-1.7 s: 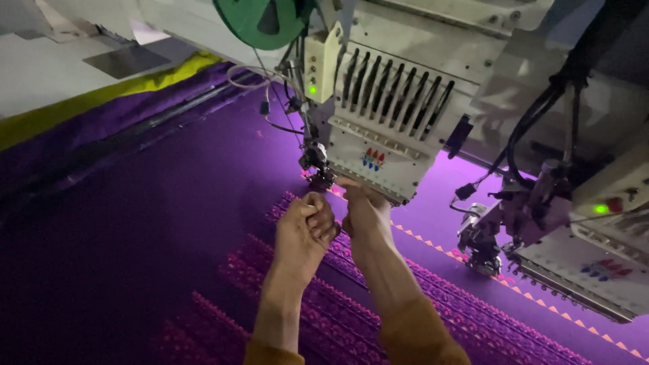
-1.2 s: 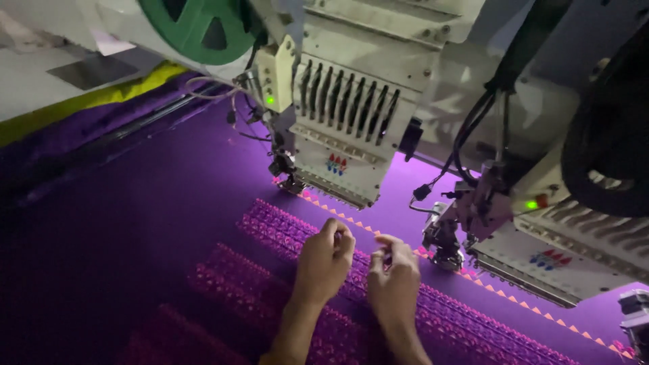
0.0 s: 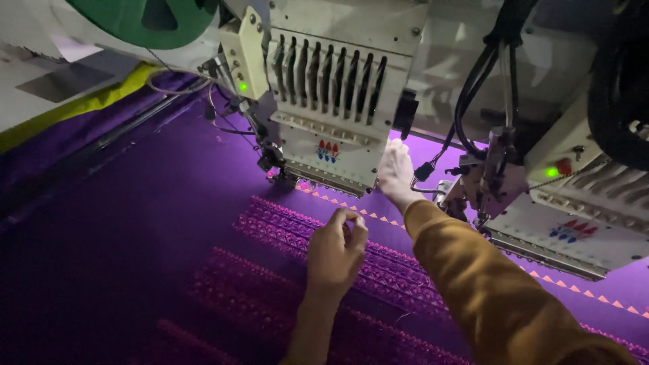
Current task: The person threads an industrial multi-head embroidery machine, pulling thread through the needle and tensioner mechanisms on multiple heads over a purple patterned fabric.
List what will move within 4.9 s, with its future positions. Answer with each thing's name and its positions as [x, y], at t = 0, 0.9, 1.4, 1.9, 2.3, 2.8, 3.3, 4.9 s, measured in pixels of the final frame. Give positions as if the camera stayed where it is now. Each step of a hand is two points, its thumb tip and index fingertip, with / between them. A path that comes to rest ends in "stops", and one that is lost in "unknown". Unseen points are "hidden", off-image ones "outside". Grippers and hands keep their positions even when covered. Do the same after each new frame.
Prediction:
left hand: [360, 222]/[364, 223] [363, 240]/[364, 239] outside outside [433, 254]/[430, 252] [414, 244]/[411, 250] [419, 272]/[418, 267] [415, 248]/[413, 267]
right hand: [397, 152]/[391, 151] [372, 251]/[378, 218] unknown

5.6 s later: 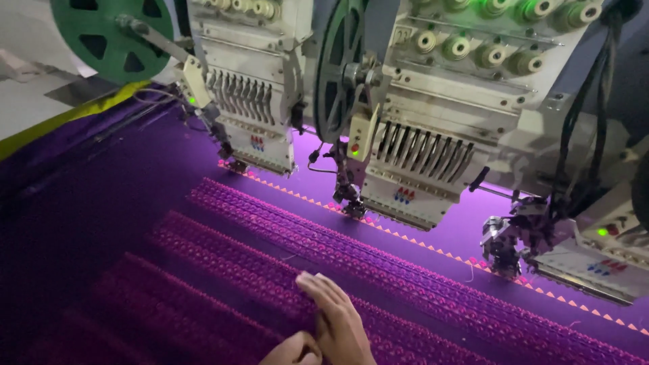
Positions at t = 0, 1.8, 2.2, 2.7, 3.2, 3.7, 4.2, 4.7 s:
left hand: [312, 357]/[317, 357] outside outside outside [364, 211]/[367, 214] [376, 204]/[373, 204] [367, 211]/[368, 207] [368, 215]/[369, 211]
right hand: [329, 319]/[299, 281] outside outside outside [376, 258]/[371, 259] [376, 244]/[373, 246] [435, 235]/[432, 237] [435, 223]/[439, 227]

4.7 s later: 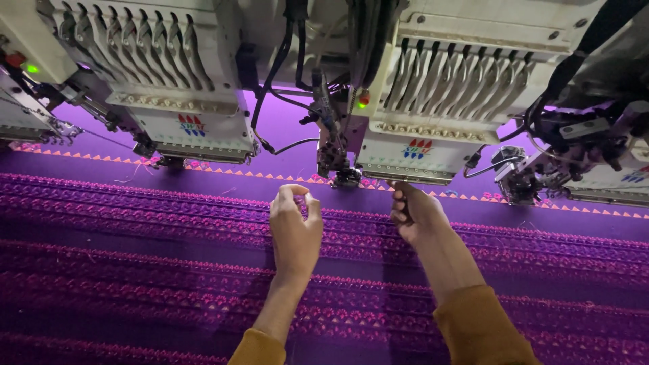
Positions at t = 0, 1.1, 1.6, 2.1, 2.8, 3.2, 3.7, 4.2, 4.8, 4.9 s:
left hand: [307, 200]/[307, 195] [312, 203]/[312, 203] [320, 206]/[319, 207] [316, 204]/[315, 207] [339, 209]/[343, 212] [383, 224]/[402, 230] [384, 250]/[394, 261] [396, 249]/[405, 256] [408, 215]/[418, 212] [375, 213]/[384, 211]
right hand: [393, 185]/[399, 188] [402, 198]/[397, 204] [399, 187]/[400, 192] [397, 184]/[400, 187] [391, 221]/[393, 227] [412, 260]/[400, 267] [400, 167]/[386, 171] [432, 208]/[417, 206] [426, 198]/[423, 199] [399, 202]/[403, 207]

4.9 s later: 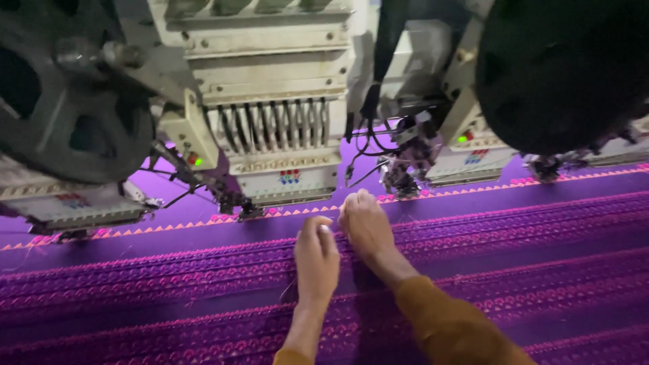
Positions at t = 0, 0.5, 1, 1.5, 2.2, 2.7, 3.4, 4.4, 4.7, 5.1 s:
thin pink embroidery thread: hidden [385, 228] [401, 224] [391, 228] [406, 208] [405, 214] [401, 218] [405, 202] [399, 208] [397, 207]
left hand: [322, 228]/[330, 224] [347, 235]/[349, 235] [357, 210]/[365, 217] [363, 213]/[362, 221] [405, 211]/[411, 231] [401, 225]/[405, 241] [435, 231]/[431, 225] [415, 215]/[416, 216] [407, 218]/[409, 225] [406, 213]/[409, 216]
right hand: [346, 211]/[350, 214] [381, 246]/[386, 260] [411, 241]/[408, 245] [409, 235]/[407, 240] [445, 213]/[441, 213] [432, 188]/[437, 190] [449, 214]/[445, 215] [440, 193]/[437, 195] [435, 189]/[435, 190] [429, 187]/[432, 188]

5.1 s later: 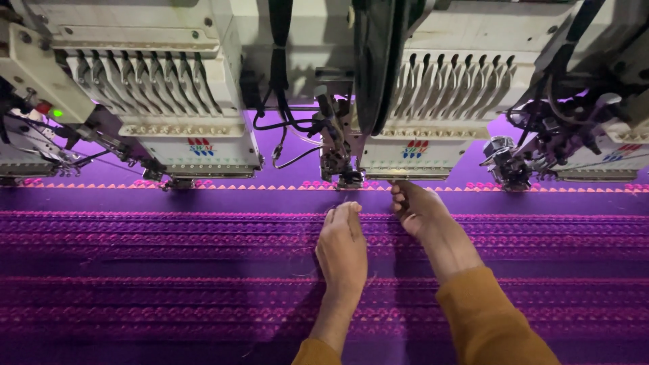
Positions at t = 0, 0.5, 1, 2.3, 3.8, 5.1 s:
thin pink embroidery thread: [351, 200] [347, 200] [350, 203] [346, 208] [354, 203] [328, 207]
left hand: [352, 208]/[358, 212] [350, 209]/[356, 211] [350, 209]/[358, 212] [345, 225]/[354, 227] [384, 205]/[398, 214] [357, 250]/[365, 260]
right hand: [396, 184]/[400, 185] [396, 182]/[400, 185] [404, 186]/[405, 193] [397, 184]/[395, 188] [391, 265]/[392, 269] [397, 187]/[383, 184]

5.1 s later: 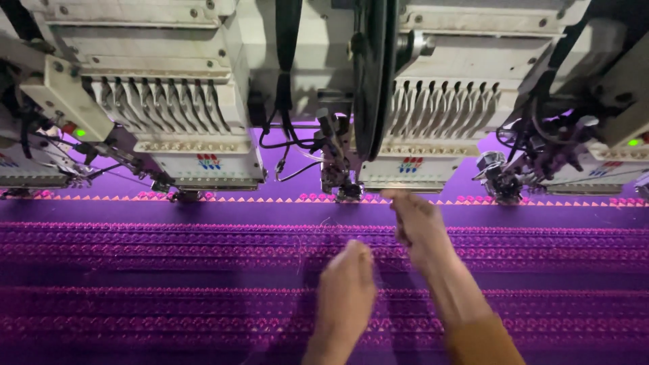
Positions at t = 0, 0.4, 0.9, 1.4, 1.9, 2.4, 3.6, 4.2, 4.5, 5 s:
loose pink thread strand: hidden hidden hidden hidden [493, 216] [483, 223] [480, 211] [474, 325] outside hidden
left hand: [357, 257]/[364, 268] [330, 229]/[332, 225] [390, 279]/[389, 278] [480, 285]/[465, 295] [490, 208]/[485, 218] [483, 208]/[485, 215] [479, 214]/[473, 220] [469, 314]/[466, 336] outside unknown
right hand: [394, 198]/[381, 195] [385, 243]/[376, 233] [386, 293]/[386, 255] [505, 285]/[495, 301] [502, 224]/[500, 218] [491, 219]/[490, 222] [490, 196]/[487, 196] [485, 338]/[479, 332] outside unknown

